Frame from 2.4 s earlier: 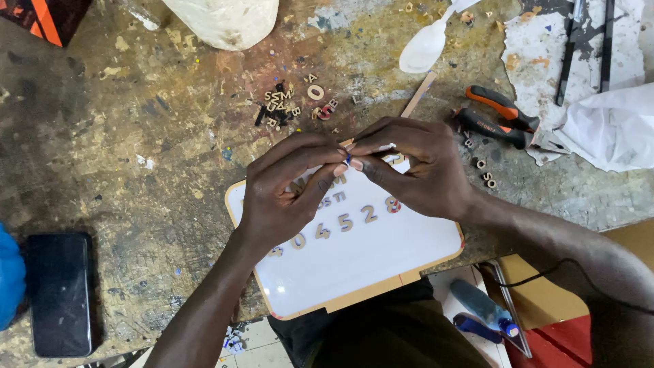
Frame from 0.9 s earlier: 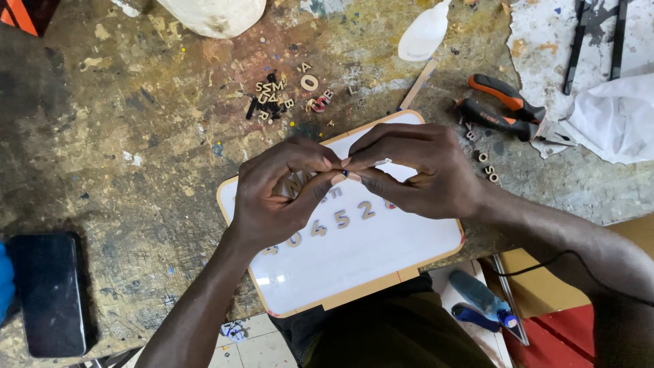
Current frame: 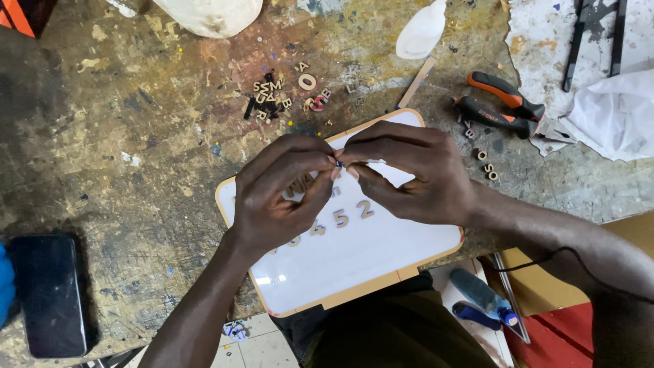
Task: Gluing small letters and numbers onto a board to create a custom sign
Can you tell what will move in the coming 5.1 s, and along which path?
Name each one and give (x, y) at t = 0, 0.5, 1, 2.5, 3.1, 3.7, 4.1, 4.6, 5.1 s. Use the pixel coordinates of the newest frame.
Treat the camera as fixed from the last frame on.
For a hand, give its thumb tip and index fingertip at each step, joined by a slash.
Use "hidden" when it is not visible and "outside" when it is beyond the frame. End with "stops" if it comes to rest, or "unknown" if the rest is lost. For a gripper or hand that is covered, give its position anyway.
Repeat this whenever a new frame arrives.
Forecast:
small wooden letter L with blue backing: (339, 164) (353, 168) (346, 164) (336, 151) (327, 139) (334, 140) (338, 150) (340, 159) (339, 160)
left hand: (328, 166)/(331, 167) (346, 173)/(347, 168) (332, 167)/(336, 169) (326, 155)/(329, 147) (308, 149)/(320, 131) (319, 143)/(330, 139) (331, 154)/(337, 152) (332, 163)/(337, 159) (331, 163)/(334, 154)
right hand: (351, 166)/(339, 156) (359, 161)/(348, 153) (357, 164)/(358, 151) (340, 158)/(337, 156) (331, 138)/(328, 130) (338, 134)/(323, 121) (342, 147)/(327, 100) (347, 158)/(320, 106) (346, 158)/(335, 90)

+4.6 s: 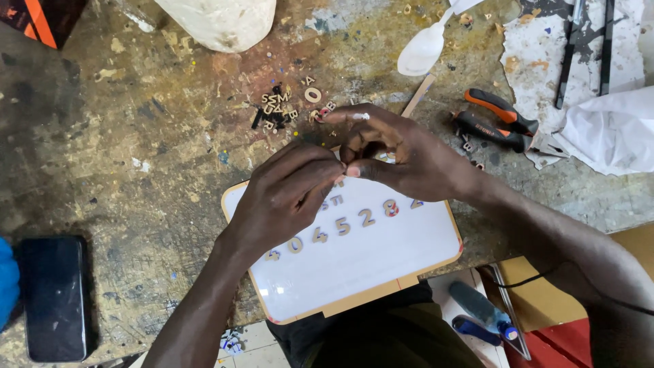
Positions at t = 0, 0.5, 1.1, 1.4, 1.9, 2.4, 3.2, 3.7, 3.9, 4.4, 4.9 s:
small wooden letter L with blue backing: (343, 170) (342, 171) (342, 166) (341, 172) (314, 158) (321, 166) (312, 159) (305, 170) (303, 171) (314, 182) (312, 181)
white glue bottle with long nozzle: (422, 49) (422, 49) (422, 49) (422, 49) (422, 49) (424, 50) (417, 103) (418, 105) (420, 102) (425, 102) (420, 111)
left hand: (336, 173)/(341, 169) (335, 173)/(338, 165) (337, 172)/(335, 162) (336, 175)/(333, 168) (311, 163)/(310, 155) (314, 171)/(315, 164) (311, 166)/(311, 158) (299, 172)/(303, 168) (300, 173)/(307, 168) (314, 182)/(310, 185) (306, 183)/(310, 180)
right hand: (350, 169)/(326, 119) (349, 169)/(339, 105) (347, 174)/(340, 106) (349, 176)/(330, 117) (477, 17)/(502, 8) (420, 66)/(425, 15) (412, 119)/(402, 100) (410, 111)/(401, 111) (400, 114)/(400, 112) (414, 108)/(432, 111) (405, 118)/(425, 119)

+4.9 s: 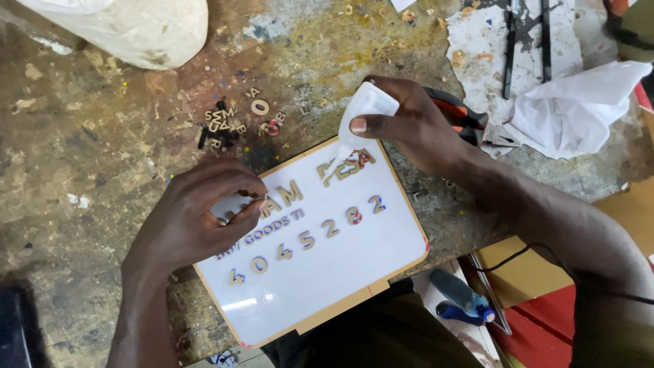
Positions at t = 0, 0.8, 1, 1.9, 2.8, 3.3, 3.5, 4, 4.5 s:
small wooden letter L with blue backing: (266, 198) (263, 191) (263, 193) (262, 194) (272, 199) (342, 233) (345, 231) (235, 191) (208, 179)
white glue bottle with long nozzle: (366, 117) (350, 146) (351, 147) (353, 150) (365, 90) (360, 84) stops
left hand: (259, 202)/(262, 198) (263, 196)/(263, 193) (262, 197)/(264, 194) (260, 197)/(263, 195) (269, 210)/(273, 196) (336, 233)/(351, 224) (342, 232)/(347, 226) (235, 199)/(242, 181) (205, 186)/(213, 172)
right hand: (351, 125)/(373, 124) (336, 161)/(346, 155) (337, 162)/(351, 155) (338, 168)/(347, 155) (351, 116)/(367, 72) (380, 111)/(363, 49) (404, 91)/(400, 31) (390, 187)/(367, 185) (386, 178)/(364, 181)

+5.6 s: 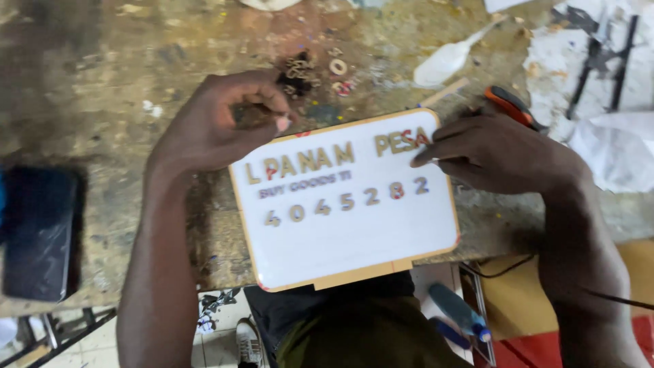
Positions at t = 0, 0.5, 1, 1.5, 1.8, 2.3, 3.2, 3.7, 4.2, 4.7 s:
small wooden letter L with blue backing: (285, 116) (295, 128) (252, 176) (277, 185) (345, 174) (365, 171) (349, 172) stops
left hand: (290, 121)/(283, 120) (296, 137)/(298, 129) (247, 186)/(250, 177) (271, 189)/(272, 179) (338, 173)/(338, 167) (358, 177)/(352, 163) (343, 160)/(336, 149) (342, 163)/(336, 151) (338, 167)/(341, 154) (337, 169)/(340, 155)
right hand: (436, 163)/(412, 166) (436, 163)/(415, 165) (444, 140)/(421, 143) (409, 155)/(391, 146) (357, 182)/(355, 170) (372, 169)/(375, 169) (362, 174)/(358, 175) stops

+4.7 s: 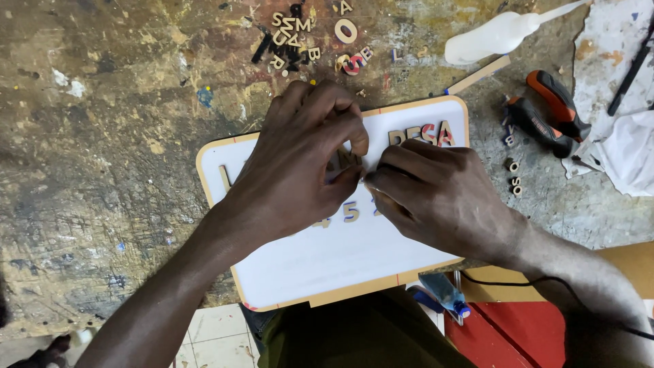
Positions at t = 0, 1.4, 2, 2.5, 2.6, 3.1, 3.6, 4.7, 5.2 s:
left hand: (347, 173)/(355, 159) (345, 172)/(351, 159) (334, 159)/(348, 157) (331, 160)/(347, 156) stops
right hand: (380, 180)/(373, 182) (369, 177)/(378, 175) (367, 174)/(381, 180) (367, 173)/(384, 179) (370, 174)/(381, 180) (366, 174)/(381, 180) stops

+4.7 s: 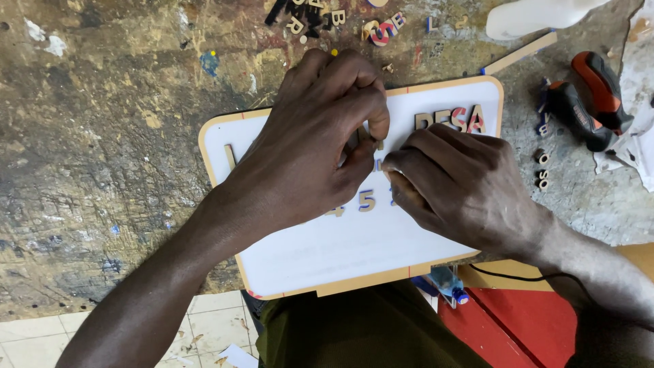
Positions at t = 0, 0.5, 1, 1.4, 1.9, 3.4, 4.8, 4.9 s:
small wooden letter L with blue backing: (382, 166) (382, 165) (382, 165) (381, 166) (382, 166) (387, 165) (394, 175) (394, 175)
left hand: (356, 145)/(369, 141) (354, 144)/(369, 140) (357, 146)/(369, 139) (355, 146)/(370, 139) (358, 158)/(374, 138) (379, 159)/(388, 140) (360, 60)/(342, 49) (370, 74)/(356, 68)
right hand: (387, 163)/(403, 169) (386, 163)/(400, 170) (386, 161)/(405, 171) (386, 163)/(403, 172) (389, 163)/(399, 172) (392, 161)/(411, 152) (464, 70)/(478, 54) (454, 51)/(456, 20)

